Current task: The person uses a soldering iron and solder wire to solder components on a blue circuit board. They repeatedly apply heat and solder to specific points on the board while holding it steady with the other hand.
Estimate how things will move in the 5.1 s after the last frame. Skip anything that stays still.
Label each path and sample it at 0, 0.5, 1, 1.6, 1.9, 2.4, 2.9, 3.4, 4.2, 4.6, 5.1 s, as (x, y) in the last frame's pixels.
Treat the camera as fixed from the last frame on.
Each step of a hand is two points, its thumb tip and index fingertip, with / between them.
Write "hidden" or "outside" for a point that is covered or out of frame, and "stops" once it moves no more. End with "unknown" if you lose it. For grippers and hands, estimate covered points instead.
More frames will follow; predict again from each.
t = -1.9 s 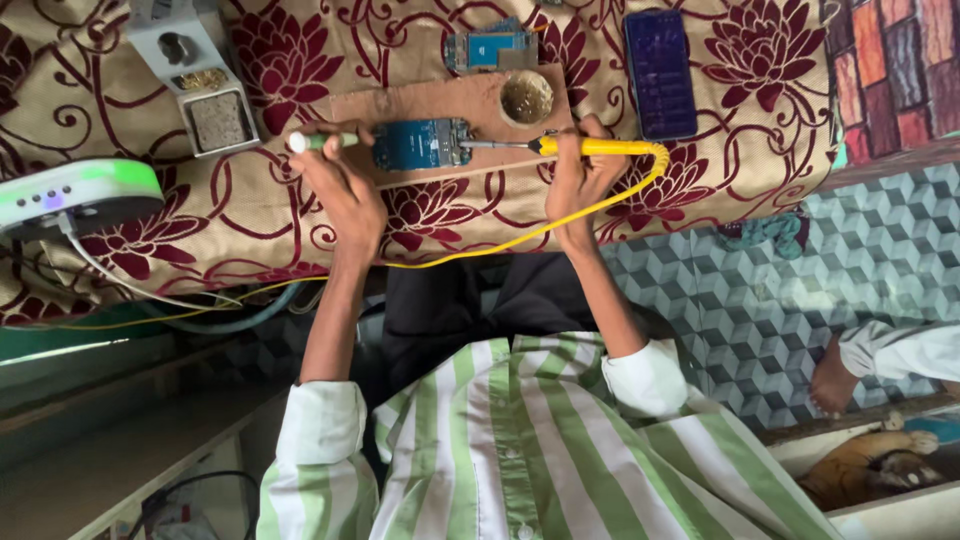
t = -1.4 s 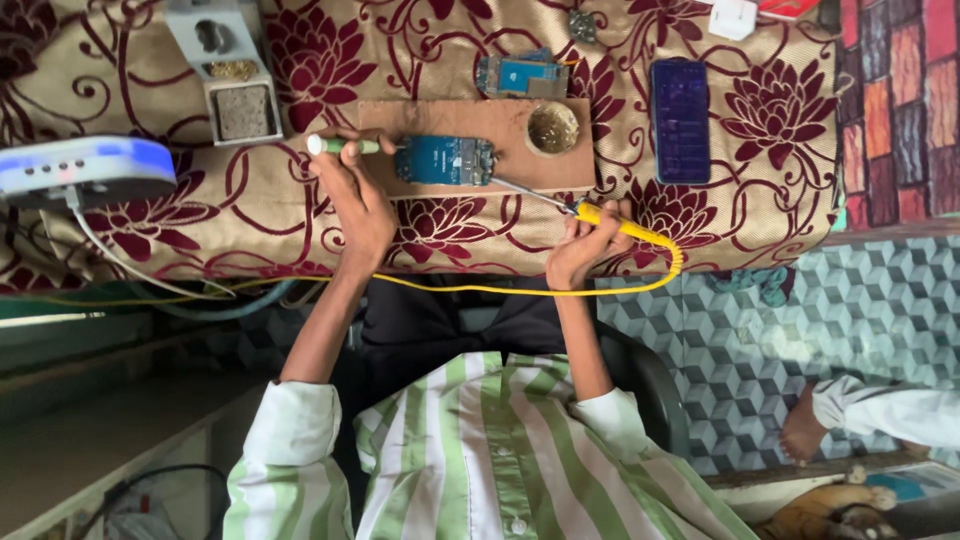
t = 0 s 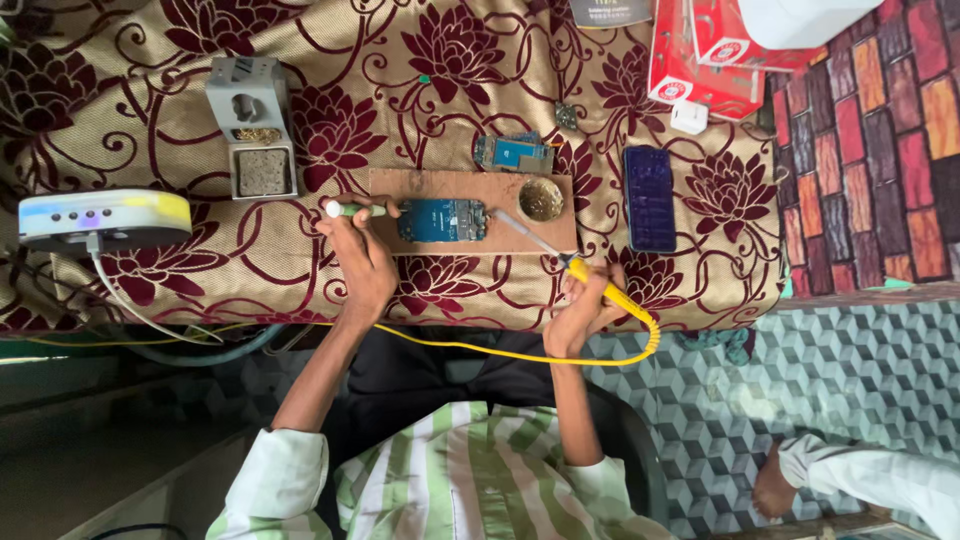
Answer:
yellow soldering iron: (579, 270) (557, 259) (552, 276) (557, 246) (548, 234) (552, 267) (547, 273) (542, 272) (544, 259) stops
green and white screwdriver: (357, 210) (358, 210) (361, 210) (359, 209) (358, 212) (354, 213) (374, 216) (372, 215) (368, 221) (367, 213) (377, 213)
left hand: (359, 215)/(366, 209) (356, 208)/(365, 207) (361, 211)/(367, 206) (358, 215)/(366, 206) (357, 213)/(363, 204) (349, 210)/(361, 209) (374, 215)/(380, 212) (374, 218)/(379, 215) (370, 215)/(376, 220) (368, 212)/(374, 212) (381, 212)/(384, 213)
right hand: (595, 267)/(590, 278) (570, 272)/(566, 262) (562, 271)/(554, 276) (575, 234)/(570, 255) (563, 218)/(557, 240) (583, 260)/(571, 289) (569, 263)/(560, 294) (562, 260)/(556, 289) (563, 248)/(554, 274) (562, 251)/(553, 271) (550, 255)/(548, 279)

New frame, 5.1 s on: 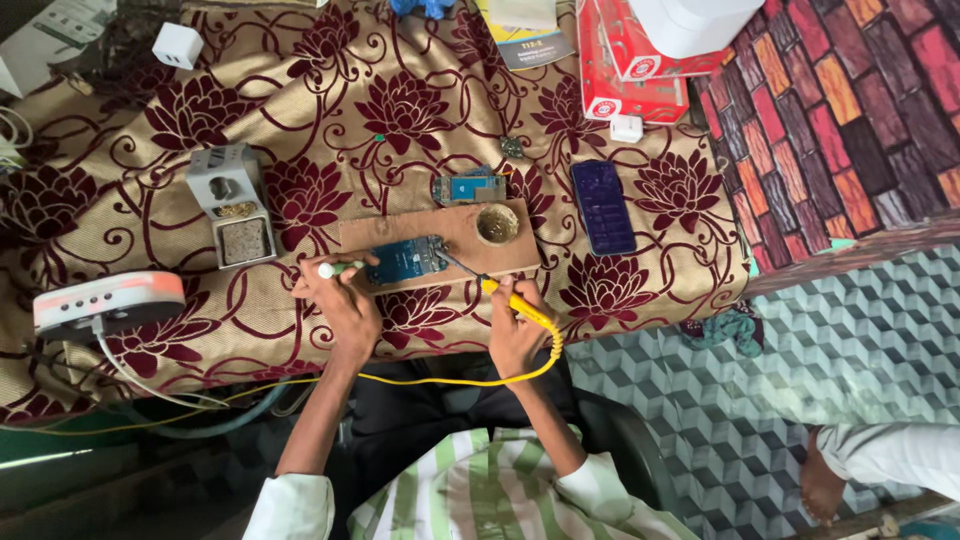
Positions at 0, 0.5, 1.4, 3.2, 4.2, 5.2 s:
yellow soldering iron: (497, 289) (498, 296) (538, 295) (576, 307) (562, 299) (506, 263)
green and white screwdriver: (343, 267) (380, 265) (414, 260) (414, 260) (404, 252) (333, 271)
left hand: (346, 266)/(348, 266) (379, 272)/(380, 252) outside (52, 268)/(8, 218) (392, 298)/(411, 275) (324, 275)/(332, 266)
right hand: (503, 279)/(507, 302) (494, 294)/(499, 301) (550, 295)/(547, 300) (579, 325)/(586, 312) (579, 307)/(566, 289) (508, 256)/(499, 259)

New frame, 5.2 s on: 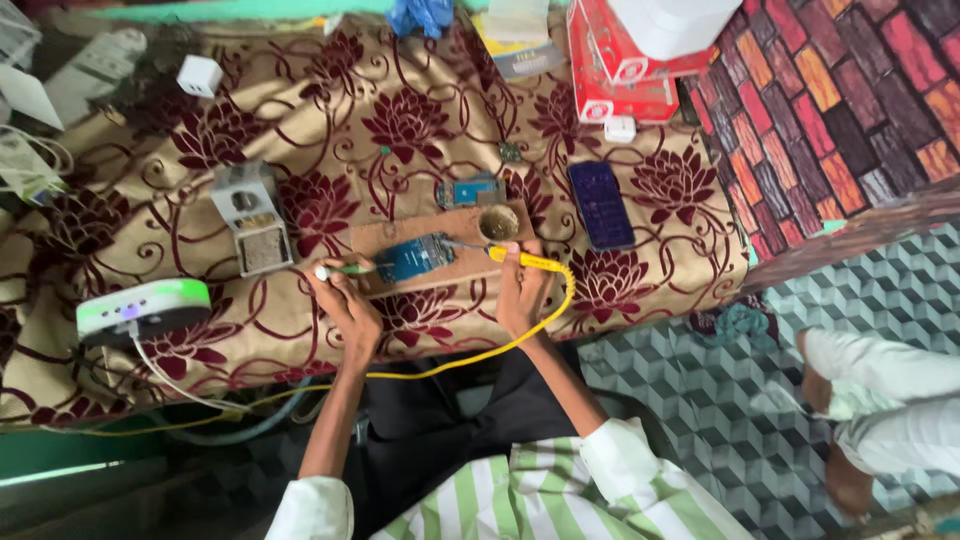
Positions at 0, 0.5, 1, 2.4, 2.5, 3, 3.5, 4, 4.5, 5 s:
yellow soldering iron: (509, 255) (512, 254) (516, 258) (522, 272) (518, 269) (573, 263) (549, 261) (566, 275) (545, 279) (540, 276)
green and white screwdriver: (345, 270) (328, 274) (351, 270) (362, 274) (362, 274) (355, 276) (362, 278) stops
left hand: (336, 271)/(344, 265) (323, 282)/(330, 270) (348, 275)/(353, 267) (363, 266)/(371, 265) (365, 268)/(373, 267) (361, 272)/(363, 269) (369, 271)/(373, 270) (366, 271)/(368, 268) (373, 274)/(375, 268) (374, 271)/(377, 271)
right hand: (510, 247)/(502, 252) (518, 244)/(515, 253) (518, 249)/(517, 264) (525, 261)/(515, 267) (521, 262)/(514, 268) (590, 270)/(578, 259) (551, 260)/(548, 249) (595, 268)/(569, 274) (570, 270)/(548, 283) (563, 270)/(540, 274)

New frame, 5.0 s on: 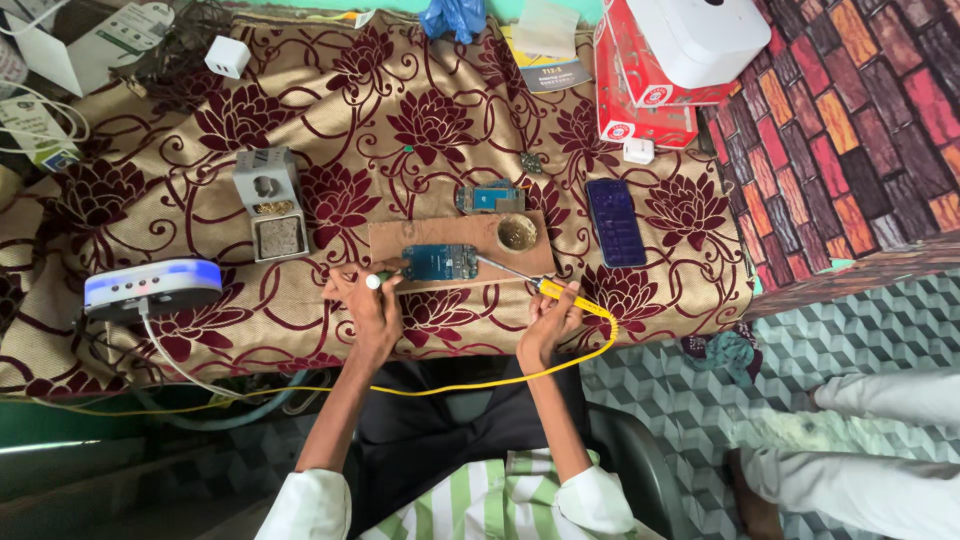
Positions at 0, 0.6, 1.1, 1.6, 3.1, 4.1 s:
yellow soldering iron: (552, 289) (557, 291) (545, 293) (525, 260) (519, 229) (471, 224)
left hand: (392, 272)/(395, 272) (394, 274)/(392, 274) (395, 273)/(391, 272) (401, 277)/(403, 272) (378, 285)/(408, 246) (482, 227)/(483, 216)
right hand: (576, 285)/(552, 288) (581, 287)/(558, 288) (565, 288)/(548, 285) (518, 246)/(523, 263) (499, 224)/(516, 238) (584, 215)/(638, 195)

